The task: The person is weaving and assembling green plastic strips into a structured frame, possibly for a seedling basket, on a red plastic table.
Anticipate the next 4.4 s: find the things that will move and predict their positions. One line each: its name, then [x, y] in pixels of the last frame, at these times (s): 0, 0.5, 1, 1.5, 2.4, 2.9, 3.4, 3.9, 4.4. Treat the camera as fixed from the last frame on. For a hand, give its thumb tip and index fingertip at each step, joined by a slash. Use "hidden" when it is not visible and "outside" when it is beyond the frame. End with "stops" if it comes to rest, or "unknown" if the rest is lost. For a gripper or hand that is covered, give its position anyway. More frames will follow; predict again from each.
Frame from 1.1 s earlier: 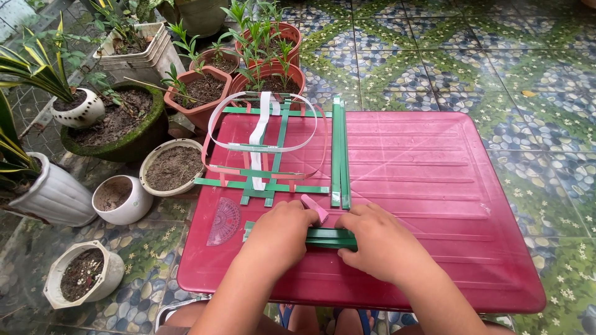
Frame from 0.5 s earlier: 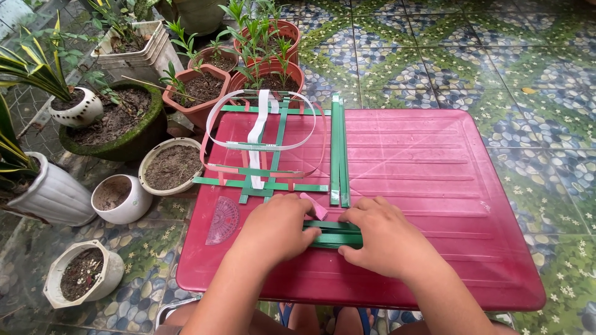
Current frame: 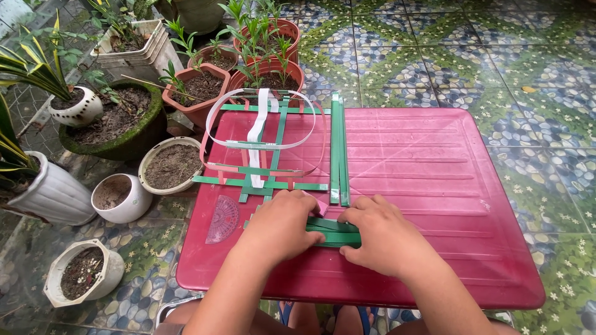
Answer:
left hand: [322, 240]/[315, 215] [306, 245]/[313, 222] [304, 244]/[313, 221] [303, 238]/[309, 222] [303, 237]/[313, 219] [306, 234]/[314, 216] [310, 235]/[316, 219] [309, 211]/[311, 201] [247, 214]/[218, 190]
right hand: [344, 250]/[342, 226] [345, 247]/[341, 223] [347, 244]/[342, 222] [351, 233]/[348, 225] [347, 238]/[351, 227] [350, 236]/[353, 228] [352, 232]/[350, 224] [348, 240]/[346, 225] [349, 228]/[349, 214]

